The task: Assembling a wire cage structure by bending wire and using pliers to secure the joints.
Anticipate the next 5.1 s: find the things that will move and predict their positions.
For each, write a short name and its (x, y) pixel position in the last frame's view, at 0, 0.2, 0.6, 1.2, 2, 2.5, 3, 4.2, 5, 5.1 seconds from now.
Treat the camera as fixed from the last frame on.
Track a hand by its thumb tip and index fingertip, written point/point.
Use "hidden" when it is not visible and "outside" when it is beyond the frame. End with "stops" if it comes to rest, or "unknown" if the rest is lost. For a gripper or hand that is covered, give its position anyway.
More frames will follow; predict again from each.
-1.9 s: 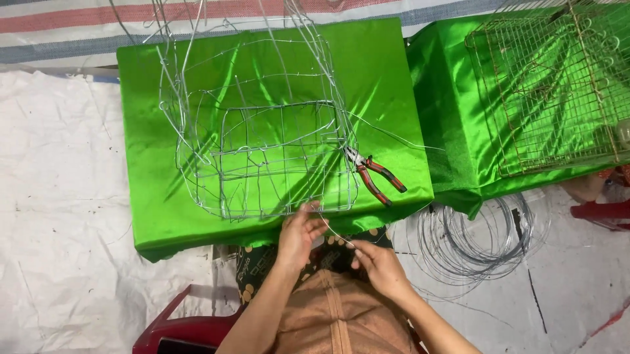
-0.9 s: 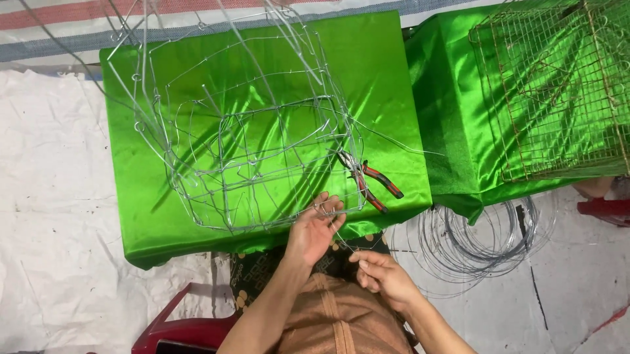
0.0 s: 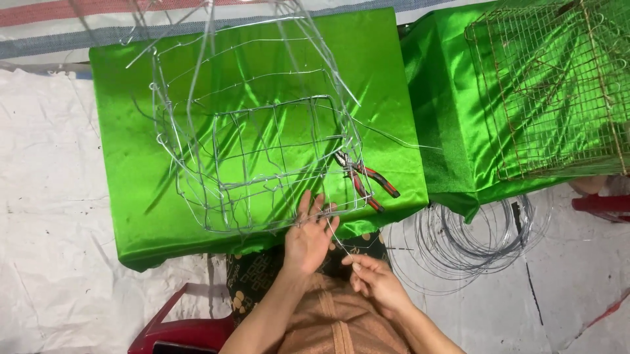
unfinished silver wire cage: (256, 123) (254, 126) (254, 126) (256, 122) (260, 124) (290, 115) (281, 106) (248, 98) (255, 102) (257, 106)
long silver wire strand: (350, 256) (347, 258) (342, 257) (342, 254) (346, 226) (351, 225) (343, 234) (314, 233) (321, 232) (321, 233)
left hand: (311, 211)/(311, 189) (310, 217)/(308, 198) (318, 211)/(317, 203) (316, 205)/(315, 201) (312, 229)/(313, 222) (311, 216)/(306, 194) (300, 196)/(300, 192) (291, 193)/(282, 172) (299, 208)/(301, 196) (301, 207)/(302, 198)
right hand: (352, 266)/(342, 263) (350, 268)/(339, 265) (346, 268)/(335, 266) (341, 265)/(327, 258) (352, 232)/(341, 228) (362, 238)/(351, 219) (347, 246)/(338, 230) (317, 238)/(306, 223) (324, 232)/(310, 222) (324, 233)/(310, 223)

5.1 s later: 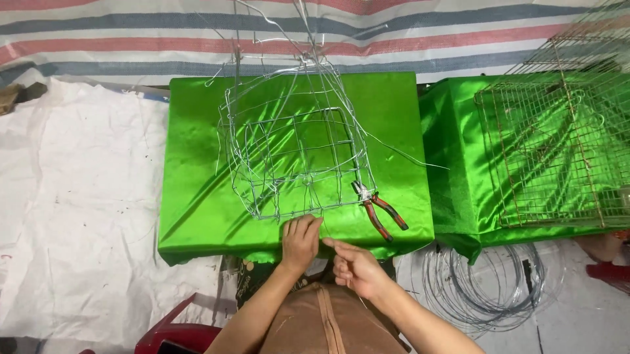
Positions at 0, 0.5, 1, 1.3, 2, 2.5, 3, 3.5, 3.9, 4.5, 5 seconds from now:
long silver wire strand: (333, 250) (347, 270) (340, 271) (345, 271) (342, 269) (375, 264) (386, 278) (441, 288) (426, 245) (426, 223) (362, 182)
left hand: (317, 225)/(320, 217) (332, 230)/(327, 226) (330, 233)/(327, 230) (334, 230)/(334, 227) (341, 246)/(341, 242) (355, 224)/(359, 222) (353, 228)/(353, 221) (351, 216)/(353, 213) (350, 213)/(353, 208) (320, 216)/(307, 202) (330, 205)/(324, 206)
right hand: (336, 250)/(324, 240) (338, 245)/(331, 246) (332, 216)/(327, 205) (328, 219)/(327, 198) (324, 218)/(326, 198) (328, 225)/(328, 202) (367, 271)/(369, 252) (431, 311)/(435, 288) (368, 235)/(360, 229) (348, 218)/(343, 223) (323, 181)/(326, 188)

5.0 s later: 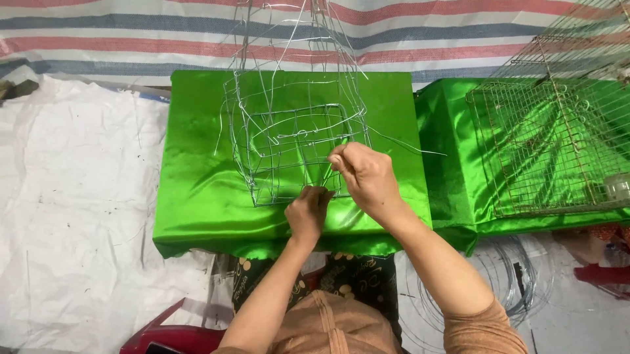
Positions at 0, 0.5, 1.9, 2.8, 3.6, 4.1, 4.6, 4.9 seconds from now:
long silver wire strand: (369, 157) (427, 178) (409, 153) (440, 139) (431, 123) (420, 120) (401, 91) (403, 90)
left hand: (331, 193)/(326, 194) (329, 190)/(326, 193) (328, 189)/(325, 189) (305, 180)/(295, 167) (306, 140)/(292, 138) (291, 143)/(284, 131) (306, 151)/(296, 145) (311, 156)/(303, 143)
right hand: (332, 157)/(333, 164) (338, 180)/(329, 186) (331, 187)/(328, 178) (329, 177)/(333, 176) (327, 175)/(332, 178) (326, 177)/(334, 181) (326, 176)/(338, 183) (327, 174)/(344, 183)

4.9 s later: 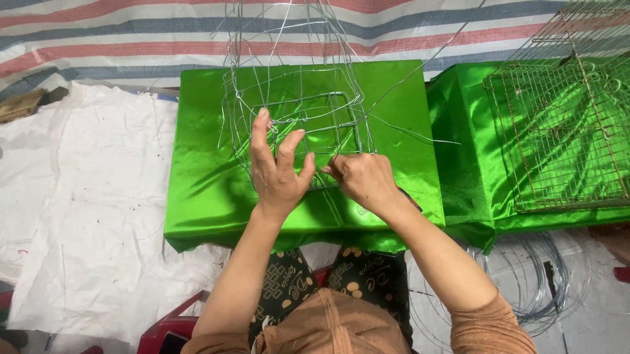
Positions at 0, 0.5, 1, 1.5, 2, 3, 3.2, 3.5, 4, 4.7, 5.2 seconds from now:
long silver wire strand: (406, 78) (393, 74) (412, 77) (428, 103) (443, 122) (480, 175) (495, 183) (489, 208) (413, 249) (338, 217) (338, 215)
left hand: (309, 151)/(298, 137) (322, 181)/(314, 172) (321, 203)/(324, 192) (335, 188)/(332, 182) (335, 182)/(336, 177) (345, 193)/(343, 192) (345, 194)/(344, 192) (342, 194)/(342, 192) (339, 206)/(343, 204) (335, 210)/(334, 215) (334, 209)/(335, 210)
right hand: (328, 169)/(346, 178) (323, 165)/(344, 179) (328, 169)/(343, 177) (333, 171)/(337, 173) (330, 171)/(329, 170) (578, 164)/(578, 117) outside (581, 171)/outside (430, 190)/(421, 160) (334, 181)/(325, 176) (336, 178)/(331, 174)

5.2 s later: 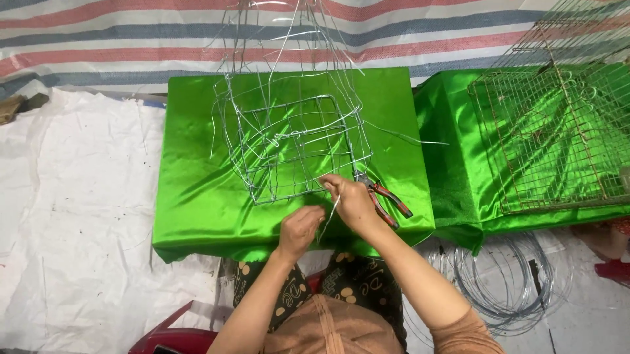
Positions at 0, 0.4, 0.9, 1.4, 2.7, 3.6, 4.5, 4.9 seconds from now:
unfinished silver wire cage: (293, 113) (287, 111) (288, 111) (285, 109) (285, 113) (269, 111) (276, 117) (276, 120)
long silver wire strand: (329, 220) (318, 227) (326, 229) (334, 224) (330, 203) (317, 163) (329, 177) (327, 204)
left hand: (324, 215)/(325, 216) (315, 220)/(313, 228) (323, 215)/(326, 215) (323, 218)/(324, 216) (323, 204)/(318, 187) (323, 215)/(310, 174) (322, 201)/(327, 201) (335, 215)/(331, 199)
right hand: (326, 184)/(321, 180) (319, 185)/(316, 187) (333, 206)/(327, 198) (326, 204)/(327, 186) (335, 179)/(336, 182) (324, 181)/(322, 184) (340, 199)/(340, 203) (350, 202)/(348, 206)

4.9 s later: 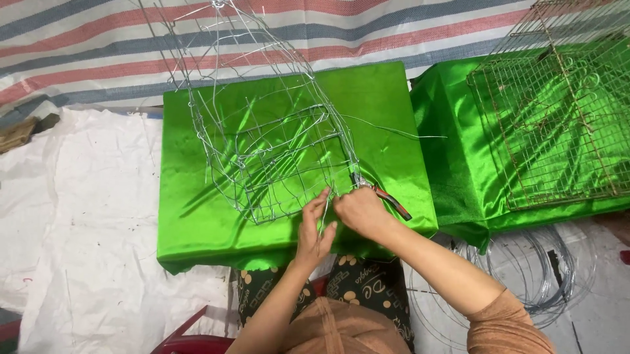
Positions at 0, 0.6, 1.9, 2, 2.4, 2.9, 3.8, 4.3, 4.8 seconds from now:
long silver wire strand: (326, 208) (340, 219) (315, 176) (314, 172) (312, 176) (323, 195) (355, 230) (328, 237) (319, 197)
left hand: (331, 222)/(327, 206) (331, 199)/(318, 174) (318, 203)/(308, 178) (321, 199)/(308, 185) (315, 191)/(305, 188) (322, 192)/(312, 192) (322, 183)/(315, 189) (311, 185)/(307, 178) (307, 189)/(301, 161)
right hand: (348, 206)/(347, 209) (364, 241)/(368, 246) (308, 197)/(315, 200) (311, 194)/(317, 198) (327, 186)/(315, 183) (323, 204)/(327, 191) (367, 263)/(365, 238) (319, 209)/(320, 202) (325, 187)/(310, 184)

